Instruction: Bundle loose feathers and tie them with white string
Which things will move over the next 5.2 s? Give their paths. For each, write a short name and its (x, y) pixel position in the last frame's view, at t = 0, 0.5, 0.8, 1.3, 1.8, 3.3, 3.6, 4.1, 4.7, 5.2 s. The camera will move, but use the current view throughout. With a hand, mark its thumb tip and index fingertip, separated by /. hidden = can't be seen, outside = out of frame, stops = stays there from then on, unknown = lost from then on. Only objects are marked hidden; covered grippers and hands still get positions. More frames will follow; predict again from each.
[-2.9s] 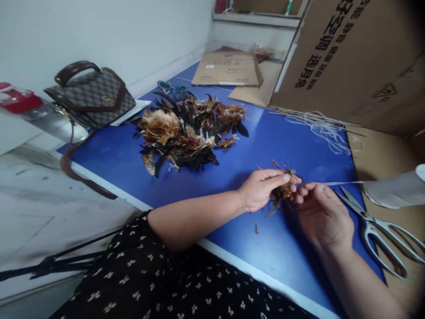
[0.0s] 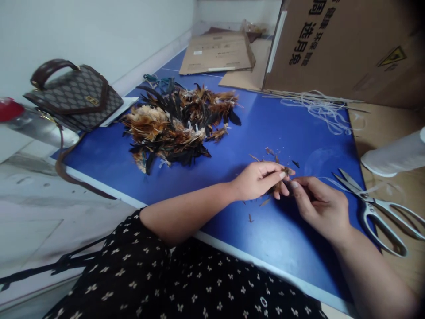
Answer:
small bundle of brown feathers: (280, 180) (281, 180) (281, 188) (286, 185) (290, 194) (279, 185) (291, 195) (285, 181) (281, 180) (278, 184)
strand of white string: (294, 182) (288, 183) (284, 191) (293, 181) (294, 192) (325, 181) (328, 183) (320, 185) (293, 180) (328, 184)
left hand: (290, 173)/(289, 183) (286, 176)/(281, 186) (281, 189)/(273, 198) (288, 179)/(287, 187) (284, 196)/(282, 205) (277, 181)/(278, 186) (287, 193)/(285, 200) (284, 178)/(282, 182) (291, 172)/(284, 178) (293, 177)/(282, 181)
right hand: (292, 184)/(287, 189) (290, 190)/(287, 185) (289, 194)/(289, 198) (295, 185)/(292, 189) (292, 188)/(291, 196) (287, 194)/(281, 198) (292, 188)/(292, 197) (281, 189)/(279, 196) (291, 185)/(294, 180) (282, 190)/(278, 188)

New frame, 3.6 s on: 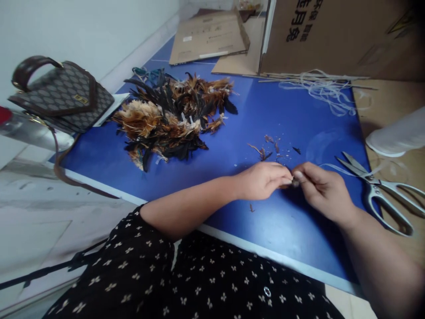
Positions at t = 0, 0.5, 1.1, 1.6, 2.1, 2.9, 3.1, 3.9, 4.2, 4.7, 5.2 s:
small bundle of brown feathers: (292, 182) (286, 169) (282, 167) (279, 171) (284, 181) (283, 176) (276, 176) (286, 192) (279, 192) (277, 204) (281, 188)
strand of white string: (332, 167) (323, 169) (294, 166) (332, 168) (354, 168) (331, 167) (332, 167) (337, 170) (292, 178) (340, 169) (293, 160)
left hand: (288, 180)/(286, 188) (285, 165)/(283, 169) (292, 158)/(285, 165) (294, 163)/(283, 168) (301, 173)/(289, 171) (299, 166)/(287, 163) (298, 167)/(284, 168) (295, 176)/(288, 178) (287, 180)/(285, 177) (299, 200)/(286, 196) (296, 179)/(286, 176)
right hand: (294, 175)/(293, 184) (283, 177)/(280, 184) (293, 171)/(296, 167) (283, 178)/(279, 176) (300, 175)/(292, 174) (289, 166)/(285, 167) (285, 169)/(284, 168) unknown

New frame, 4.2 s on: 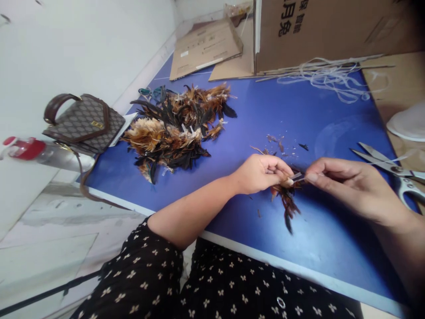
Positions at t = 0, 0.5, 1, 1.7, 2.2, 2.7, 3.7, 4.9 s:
small bundle of brown feathers: (286, 195) (285, 208) (288, 190) (289, 197) (285, 184) (287, 184) (286, 200) (283, 194)
strand of white string: (299, 178) (353, 164) (297, 159) (297, 164) (297, 169) (308, 166) (302, 168) (301, 170)
left hand: (293, 181)/(291, 177) (310, 203)/(296, 198) (303, 180)/(294, 177) (300, 186)/(286, 177) (295, 176)/(286, 177) (294, 176)/(293, 179) (291, 179)/(299, 181) (291, 176)/(297, 180)
right hand: (306, 176)/(307, 184) (297, 181)/(297, 190) (302, 179)/(301, 174) (298, 178)/(293, 171) (295, 177)/(297, 175) (296, 175)/(292, 174) (293, 177)/(294, 175) (304, 168)/(302, 171)

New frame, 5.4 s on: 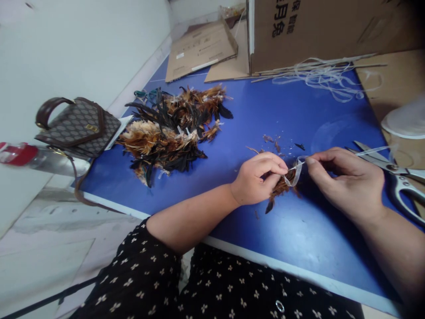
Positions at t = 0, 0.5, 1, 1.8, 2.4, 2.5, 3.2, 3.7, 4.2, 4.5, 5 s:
small bundle of brown feathers: (281, 187) (283, 188) (284, 195) (280, 187) (281, 199) (279, 196) (268, 193) (284, 184) (279, 190) (280, 191) (284, 187)
strand of white string: (297, 168) (293, 166) (304, 169) (305, 154) (295, 159) (295, 159) (297, 168) (300, 163) (292, 166) (291, 168) (300, 168)
left hand: (283, 173)/(286, 177) (286, 173)/(280, 173) (295, 183)/(276, 176) (297, 174)/(283, 175) (303, 175)/(285, 178) (300, 170)/(284, 176) (299, 173)/(280, 176) (280, 185)/(278, 186) (282, 148)/(293, 162) (296, 169)/(295, 169) (297, 165)/(285, 166)
right hand: (308, 159)/(307, 164) (299, 170)/(292, 166) (307, 170)/(298, 147) (293, 181)/(299, 192) (295, 176)/(292, 180) (294, 177)/(291, 179) (285, 189)/(289, 200) (289, 192)/(292, 204) (304, 171)/(303, 176) (313, 168)/(311, 169) (311, 161)/(302, 158)

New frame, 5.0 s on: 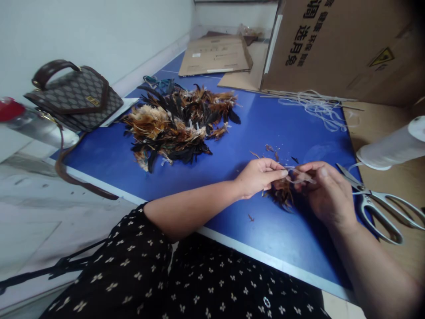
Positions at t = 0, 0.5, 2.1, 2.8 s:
small bundle of brown feathers: (280, 191) (273, 188) (251, 144) (260, 152)
silver scissors: (369, 199) (369, 199) hidden (288, 195)
strand of white string: (297, 176) (320, 160) (311, 172) (315, 175)
left hand: (295, 174)/(283, 173) (286, 171)/(284, 167) (263, 140)/(262, 128) (270, 150)/(272, 140)
right hand: (308, 170)/(300, 169) (353, 159)/(353, 154) unknown

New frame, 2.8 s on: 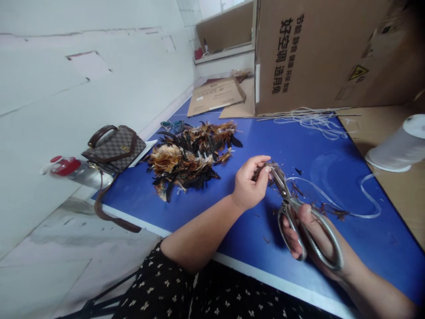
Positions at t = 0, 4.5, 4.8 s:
small bundle of brown feathers: (260, 172) (227, 160) (226, 161)
silver scissors: (294, 211) outside outside
spool of white string: (400, 145) hidden (417, 143)
strand of white string: (315, 187) (353, 190) (337, 180)
left hand: (268, 169)/(269, 159) (236, 159)/(238, 157) (237, 159)/(237, 154)

